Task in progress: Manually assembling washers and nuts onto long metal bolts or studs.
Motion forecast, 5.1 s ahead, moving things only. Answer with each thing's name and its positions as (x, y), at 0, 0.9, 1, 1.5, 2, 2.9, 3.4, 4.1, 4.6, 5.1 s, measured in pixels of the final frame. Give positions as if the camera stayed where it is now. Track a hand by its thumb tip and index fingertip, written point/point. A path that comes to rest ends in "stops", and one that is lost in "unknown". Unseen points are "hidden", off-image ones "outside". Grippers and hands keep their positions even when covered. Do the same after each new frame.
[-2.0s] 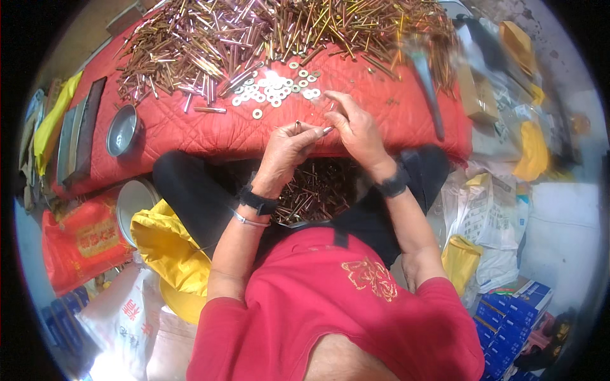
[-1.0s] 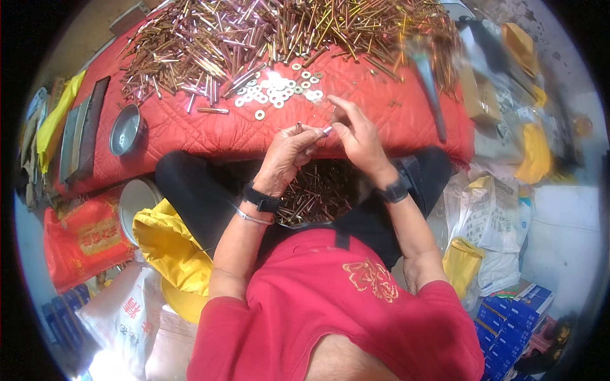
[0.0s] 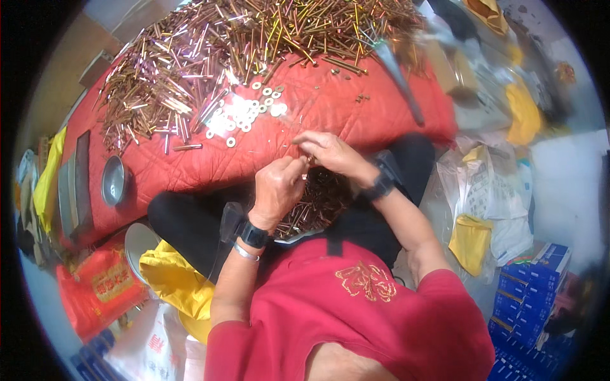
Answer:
metal anchor sleeve: (277, 141) (283, 125) (282, 133) (252, 159) (251, 142) (289, 141) (263, 149) (285, 150) (284, 152) (293, 158)
long brass bolt: (343, 65) (343, 65) (337, 65) (287, 130) (271, 126) (284, 141) (262, 140) (289, 143) (287, 147) (299, 152)
flat metal washer: hidden hidden hidden (231, 142) (232, 142) (272, 142) (260, 138) (288, 145) hidden hidden
small brass nut: (335, 71) (335, 71) (335, 71) (335, 71) (335, 71) (335, 71) (329, 72) (295, 136) (291, 142) (310, 144)
left hand: (305, 167)/(306, 159) (277, 125)/(279, 115) (280, 135)/(281, 123) (241, 140)/(246, 133) (238, 144)/(239, 136) (280, 139)/(284, 136) (256, 138)/(268, 135) (286, 146)/(291, 144) (285, 150)/(289, 148) (294, 154)/(297, 154)
right hand: (303, 147)/(296, 143) (353, 65)/(353, 60) (353, 65)/(356, 61) (289, 134)/(287, 129) (280, 121)/(280, 119) (290, 114)/(288, 107) (330, 75)/(332, 71) (301, 133)/(297, 126) (300, 137)/(291, 133) (308, 139)/(308, 141)

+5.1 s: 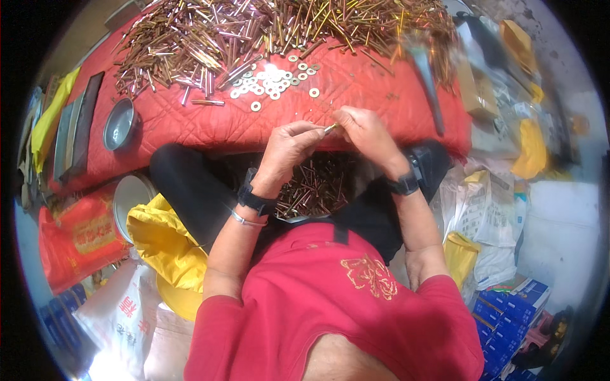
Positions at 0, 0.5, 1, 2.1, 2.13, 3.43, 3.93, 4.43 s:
long brass bolt: (376, 62) (376, 62) (376, 62) (376, 62) (376, 62) (322, 94) (312, 97) (289, 108)
left hand: (322, 130)/(324, 131) (319, 129)/(322, 132) (318, 129)/(321, 133) (319, 140)/(322, 142) (319, 142)/(322, 144) (270, 109)/(270, 104) stops
right hand: (337, 120)/(336, 121) (334, 109)/(332, 86) (332, 115)/(327, 98) (329, 126)/(318, 115) (330, 128)/(319, 118) (337, 99)/(339, 101) (321, 89)/(324, 89) (316, 111)/(312, 104)

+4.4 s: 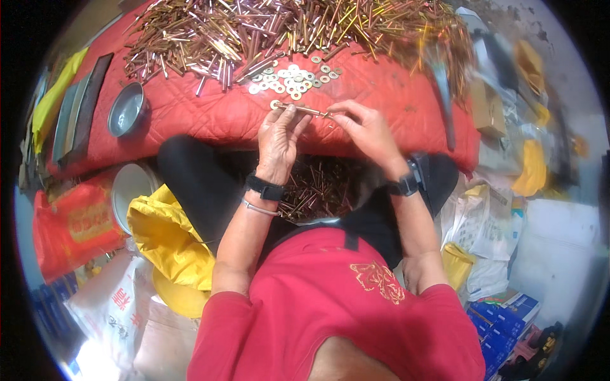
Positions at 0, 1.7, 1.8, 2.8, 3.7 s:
metal anchor sleeve: (301, 109) (310, 94) (308, 93) (308, 108) (338, 143)
long brass bolt: (316, 112) (325, 83) (323, 83) (334, 89) (359, 146)
small brass nut: hidden hidden hidden (324, 106) (356, 134)
left hand: (290, 108)/(291, 104) (322, 93)/(323, 87) (321, 91)/(321, 86) (319, 100)/(319, 97) (338, 144)/(343, 140)
right hand: (337, 116)/(333, 109) (359, 99)/(357, 94) (355, 100)/(353, 95) (332, 110)/(330, 105) (358, 136)/(359, 129)

